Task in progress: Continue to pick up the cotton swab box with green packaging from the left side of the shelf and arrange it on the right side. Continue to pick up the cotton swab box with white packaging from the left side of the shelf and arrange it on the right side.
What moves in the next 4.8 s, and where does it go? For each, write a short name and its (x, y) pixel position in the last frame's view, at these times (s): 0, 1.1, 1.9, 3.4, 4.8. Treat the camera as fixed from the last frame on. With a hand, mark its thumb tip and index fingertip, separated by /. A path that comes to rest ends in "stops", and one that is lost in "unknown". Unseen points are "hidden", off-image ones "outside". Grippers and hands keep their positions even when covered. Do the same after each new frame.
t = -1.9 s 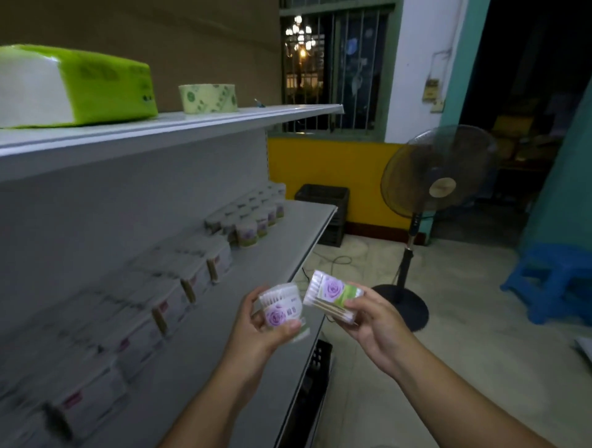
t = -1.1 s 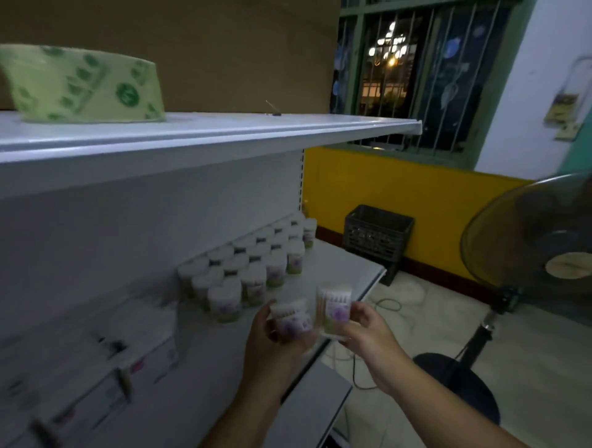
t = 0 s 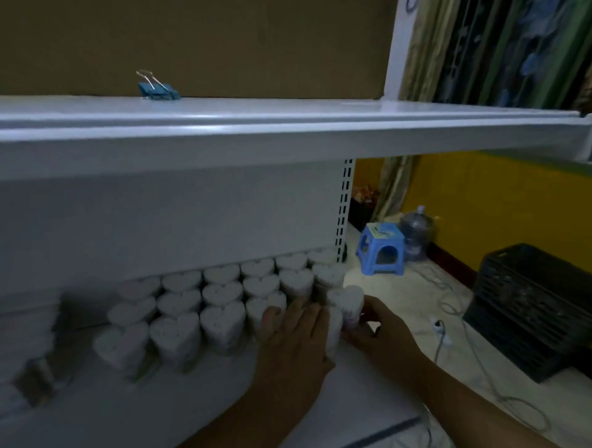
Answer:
green-label heart-shaped cotton swab box: (331, 330) (317, 305) hidden hidden hidden
left hand: (333, 396)/(320, 330) (327, 322)/(313, 270) outside unknown
right hand: (340, 329)/(347, 303) (332, 311)/(345, 270) outside unknown

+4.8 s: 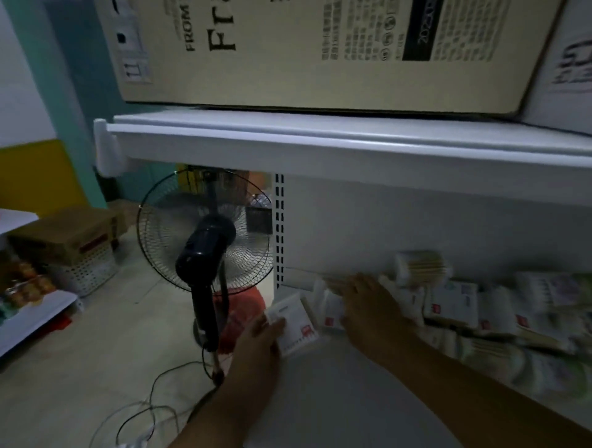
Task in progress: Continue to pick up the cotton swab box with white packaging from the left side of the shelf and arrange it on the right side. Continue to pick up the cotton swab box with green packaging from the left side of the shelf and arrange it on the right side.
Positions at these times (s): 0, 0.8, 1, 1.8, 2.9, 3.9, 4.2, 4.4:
white cotton swab packet: (292, 323) (415, 430) outside hidden outside hidden hidden hidden
white cotton swab packet: (331, 308) outside outside hidden outside hidden hidden hidden
left hand: (288, 320)/(292, 308) (389, 419)/(390, 380) outside unknown
right hand: (340, 312)/(338, 285) outside/(575, 442) outside unknown

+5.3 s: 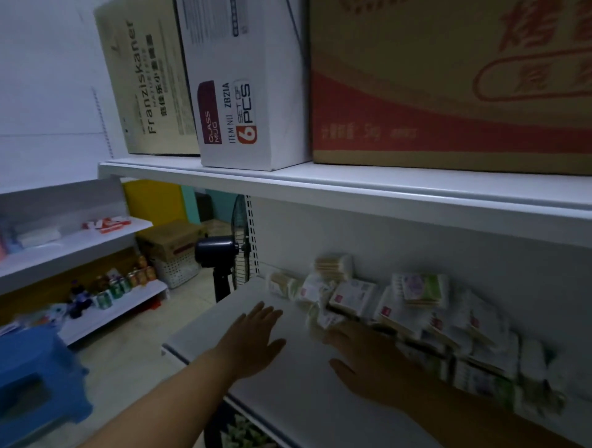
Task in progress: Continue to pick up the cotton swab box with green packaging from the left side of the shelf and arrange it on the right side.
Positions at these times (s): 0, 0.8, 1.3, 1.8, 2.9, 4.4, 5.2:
green-label heart-shaped cotton swab box: (281, 285) (281, 285) (285, 290) (272, 288) outside hidden hidden
green-label heart-shaped cotton swab box: (333, 267) (333, 267) (333, 267) (315, 283) outside hidden hidden
left hand: (285, 333)/(281, 302) (271, 299)/(277, 276) (276, 295)/(280, 271) (269, 296)/(262, 282) outside/(454, 422) unknown
right hand: (325, 350)/(317, 327) (317, 330)/(317, 325) (305, 297)/(319, 277) (309, 294)/(322, 265) outside unknown

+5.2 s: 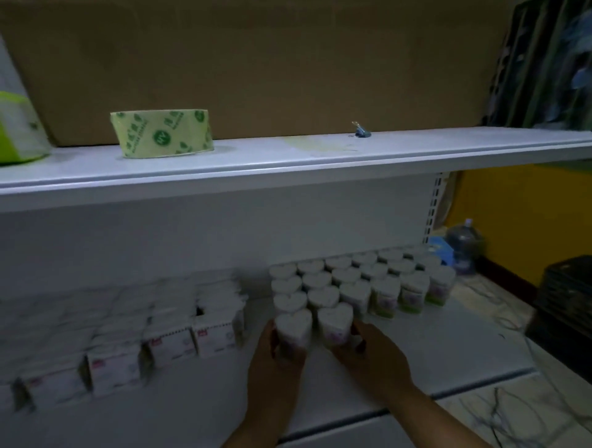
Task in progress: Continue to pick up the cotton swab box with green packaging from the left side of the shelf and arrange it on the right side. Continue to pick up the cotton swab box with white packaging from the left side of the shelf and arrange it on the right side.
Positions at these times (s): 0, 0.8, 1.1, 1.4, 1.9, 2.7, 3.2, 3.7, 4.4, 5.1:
white cotton swab packet: hidden hidden hidden hidden hidden outside outside outside outside (162, 354)
white cotton swab packet: hidden hidden hidden hidden hidden outside outside outside outside (239, 351)
left hand: (305, 334)/(290, 311) (160, 425)/(160, 363) outside outside outside outside outside outside outside (160, 361)/(151, 346)
right hand: (329, 334)/(338, 315) (293, 387)/(309, 408) outside outside outside outside outside outside outside (230, 359)/(247, 359)

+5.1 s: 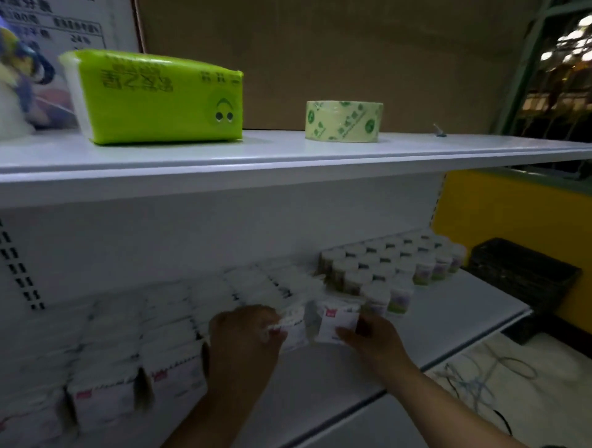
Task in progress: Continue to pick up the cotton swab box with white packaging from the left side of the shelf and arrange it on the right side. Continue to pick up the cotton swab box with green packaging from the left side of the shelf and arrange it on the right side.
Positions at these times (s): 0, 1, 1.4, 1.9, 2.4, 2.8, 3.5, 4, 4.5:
white cotton swab packet: (290, 328) (278, 331) hidden hidden hidden hidden hidden hidden (275, 335)
white cotton swab packet: (338, 321) (308, 320) hidden hidden hidden hidden hidden hidden (314, 320)
left hand: (285, 335)/(281, 321) (279, 335)/(263, 283) outside unknown
right hand: (335, 328)/(344, 328) (312, 334)/(307, 292) outside outside outside outside outside outside outside

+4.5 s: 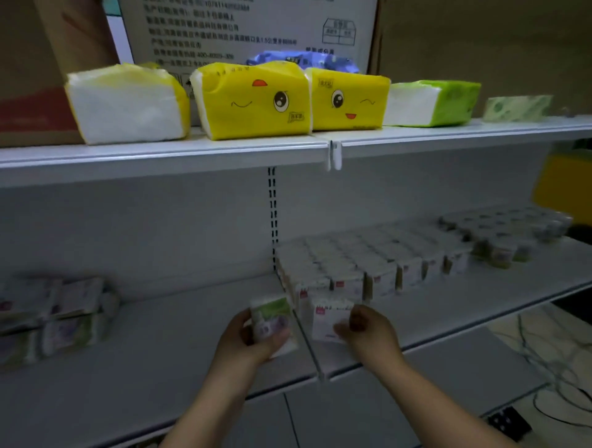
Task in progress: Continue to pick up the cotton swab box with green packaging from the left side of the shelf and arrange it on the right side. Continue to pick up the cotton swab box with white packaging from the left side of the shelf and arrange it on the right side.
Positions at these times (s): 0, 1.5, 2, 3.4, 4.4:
green-label heart-shaped cotton swab box: (273, 323) (565, 277) (560, 250) hidden hidden
white cotton swab packet: (331, 319) hidden hidden (364, 304) hidden
left hand: (286, 325)/(272, 313) (586, 285)/(568, 264) (558, 269)/(555, 247) (410, 344)/(377, 319) (65, 441)/(40, 399)
right hand: (336, 322)/(356, 326) (574, 302)/(566, 272) (554, 254)/(562, 241) (508, 337)/(513, 329) (112, 380)/(92, 354)

